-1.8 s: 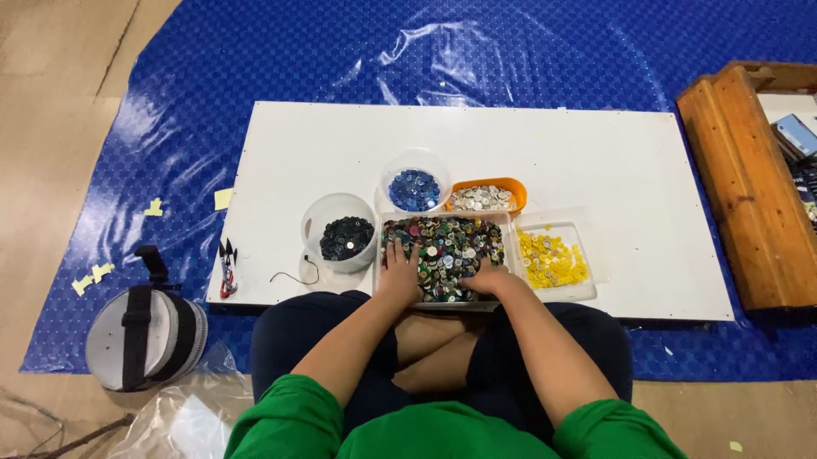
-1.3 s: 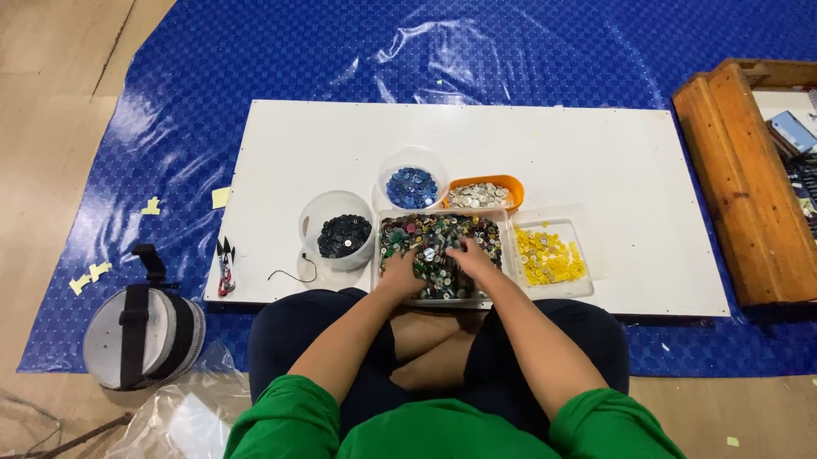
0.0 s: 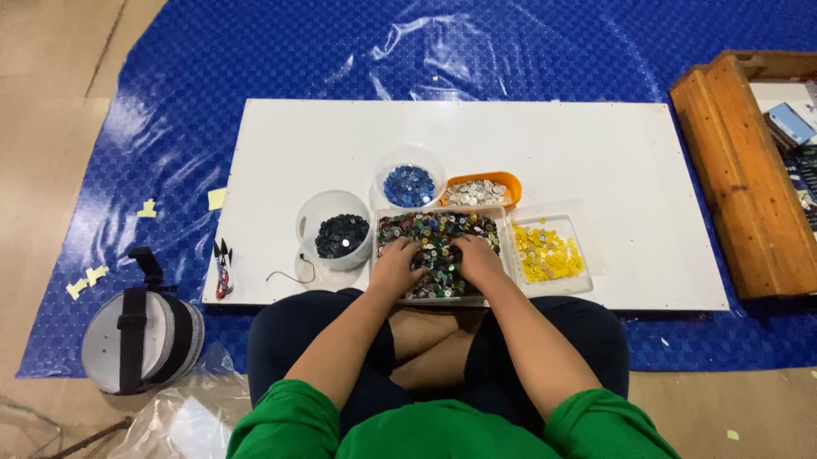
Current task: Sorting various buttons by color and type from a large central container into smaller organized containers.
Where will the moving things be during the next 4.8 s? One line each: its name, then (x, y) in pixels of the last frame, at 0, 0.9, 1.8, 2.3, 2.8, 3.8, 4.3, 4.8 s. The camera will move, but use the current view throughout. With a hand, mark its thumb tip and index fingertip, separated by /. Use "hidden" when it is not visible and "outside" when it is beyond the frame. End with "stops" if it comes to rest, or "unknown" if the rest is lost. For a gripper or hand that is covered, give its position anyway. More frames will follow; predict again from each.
left hand: (425, 271)/(421, 246) (436, 263)/(437, 255) (434, 267)/(432, 262) (440, 254)/(437, 250) (426, 250)/(425, 244) (389, 236)/(379, 224) (420, 247)/(396, 225) (424, 256)/(413, 226)
right hand: (460, 264)/(453, 244) (461, 247)/(458, 243) (465, 241)/(461, 238) (464, 243)/(460, 240) (458, 249)/(459, 236) (456, 243)/(451, 239) (448, 237)/(474, 212) (436, 244)/(438, 222)

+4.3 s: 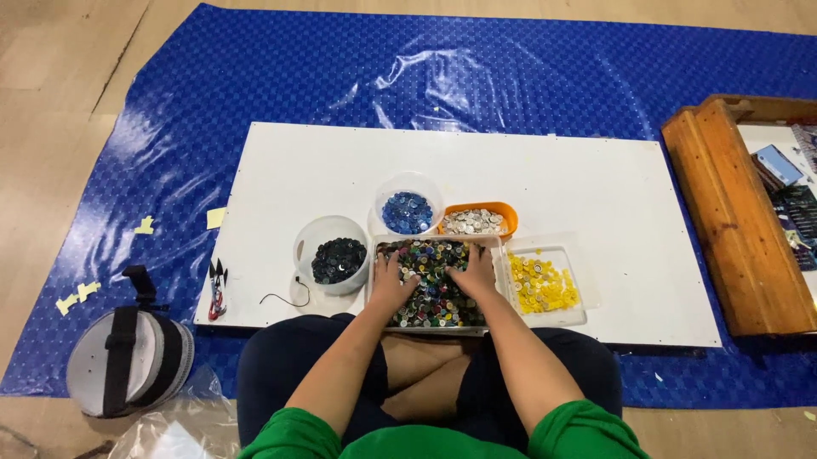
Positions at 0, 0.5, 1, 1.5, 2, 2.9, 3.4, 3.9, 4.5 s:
handful of mixed buttons: (430, 261) (425, 265) (432, 275) (435, 271) (437, 270) (437, 271) (438, 270) (444, 272) (454, 271)
left hand: (418, 276)/(395, 252) (421, 284)/(412, 254) (419, 282)/(423, 268) (421, 279)/(424, 267) (424, 279)/(422, 276) (428, 289)/(425, 281) (424, 282)/(421, 281) (426, 269)/(415, 272) (367, 241)/(358, 243)
right hand: (446, 266)/(473, 241) (434, 273)/(436, 251) (438, 271)/(422, 256) (449, 268)/(433, 254) (450, 266)/(435, 252) (452, 268)/(438, 255) (452, 267)/(440, 254) (450, 261)/(441, 254) (459, 260)/(449, 252)

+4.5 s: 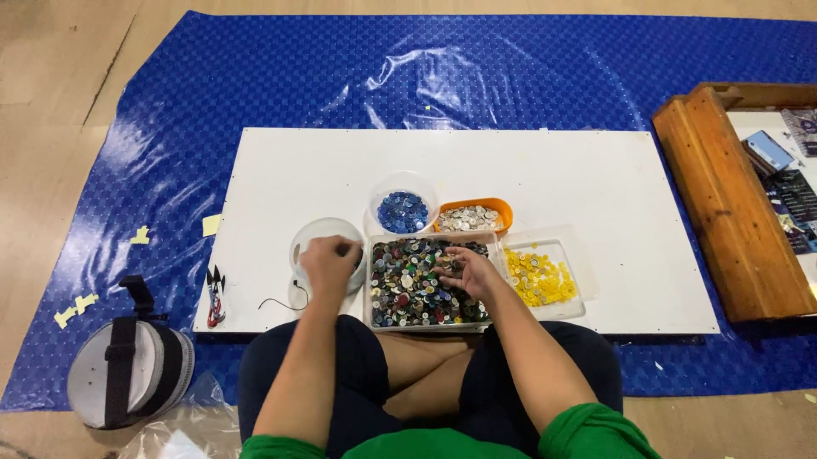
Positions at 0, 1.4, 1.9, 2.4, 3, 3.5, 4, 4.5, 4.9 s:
small white button: hidden hidden (444, 256) (474, 215) hidden hidden hidden hidden hidden
left hand: (362, 242)/(354, 245) (402, 279)/(403, 271) (400, 271)/(407, 265) (412, 278)/(417, 275) (406, 277)/(410, 260) (410, 277)/(416, 265) (418, 273)/(421, 268) (423, 276)/(424, 265) (421, 276)/(419, 273)
right hand: (455, 258)/(446, 250) (420, 265)/(417, 262) (444, 256)/(446, 258) (482, 207)/(481, 213) (433, 266)/(429, 256) (429, 264)/(426, 261) (440, 263)/(428, 255) (435, 269)/(428, 252) (431, 270)/(422, 255)

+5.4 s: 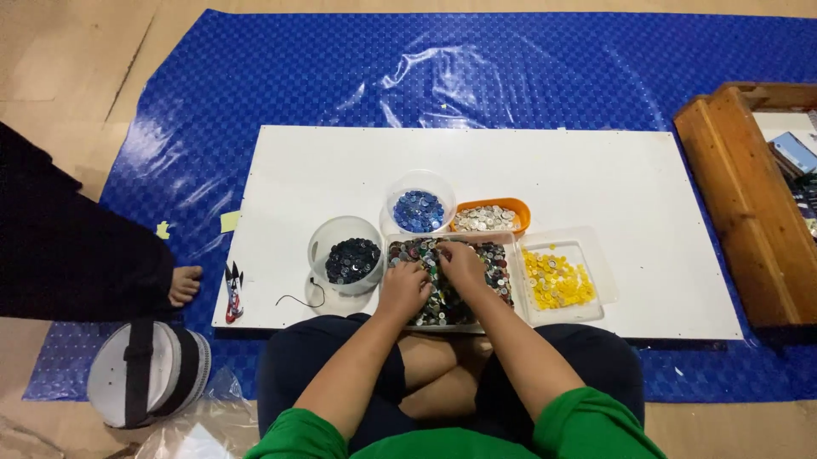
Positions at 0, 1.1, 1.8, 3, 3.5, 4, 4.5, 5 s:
left hand: (429, 284)/(424, 285) (428, 282)/(427, 282) (427, 280)/(427, 269) (427, 275)/(425, 275) (426, 274)/(424, 266) (428, 275)/(422, 255) (421, 278)/(424, 272) (423, 272)/(426, 263)
right hand: (442, 256)/(437, 248) (442, 252)/(441, 252) (440, 254)/(450, 241) (435, 276)/(427, 267) (465, 246)/(468, 242) (469, 238)/(468, 237) (460, 261)/(466, 255) (449, 255)/(452, 253)

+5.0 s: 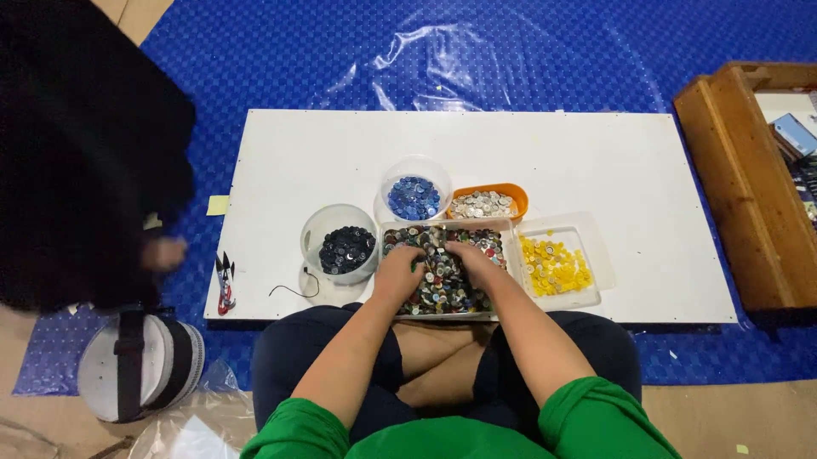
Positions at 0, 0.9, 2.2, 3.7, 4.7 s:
left hand: (421, 261)/(424, 252) (432, 260)/(431, 255) (431, 264)/(432, 259) (351, 235)/(344, 236) (363, 246)/(359, 249)
right hand: (447, 244)/(450, 241) (448, 232)/(437, 238) (458, 240)/(440, 243) (458, 251)/(458, 239) (441, 265)/(443, 263)

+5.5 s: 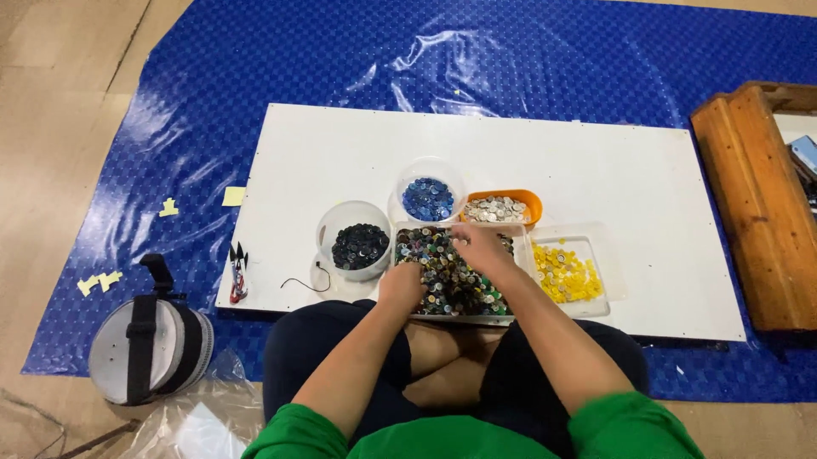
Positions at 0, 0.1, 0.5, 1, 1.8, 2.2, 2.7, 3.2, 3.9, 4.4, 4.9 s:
handful of mixed buttons: hidden hidden hidden hidden hidden hidden hidden (456, 284) (452, 269) (468, 257) (459, 262)
left hand: (423, 288)/(418, 280) (425, 285)/(420, 280) (424, 275)/(421, 271) (427, 268)/(431, 269) (443, 285)/(449, 284) (440, 281)/(441, 275) (441, 293)/(436, 258) (433, 305)/(431, 261) (442, 270)/(444, 256) (442, 271)/(449, 261) (443, 263)/(444, 251)
right hand: (457, 241)/(450, 230) (459, 285)/(463, 273) (435, 324)/(424, 315) (446, 283)/(444, 267) (447, 281)/(448, 278) (463, 254)/(463, 262) (469, 256)/(475, 262) (464, 298)/(466, 298) (464, 248)/(461, 253) (475, 231)/(466, 243) (464, 241)/(455, 248)

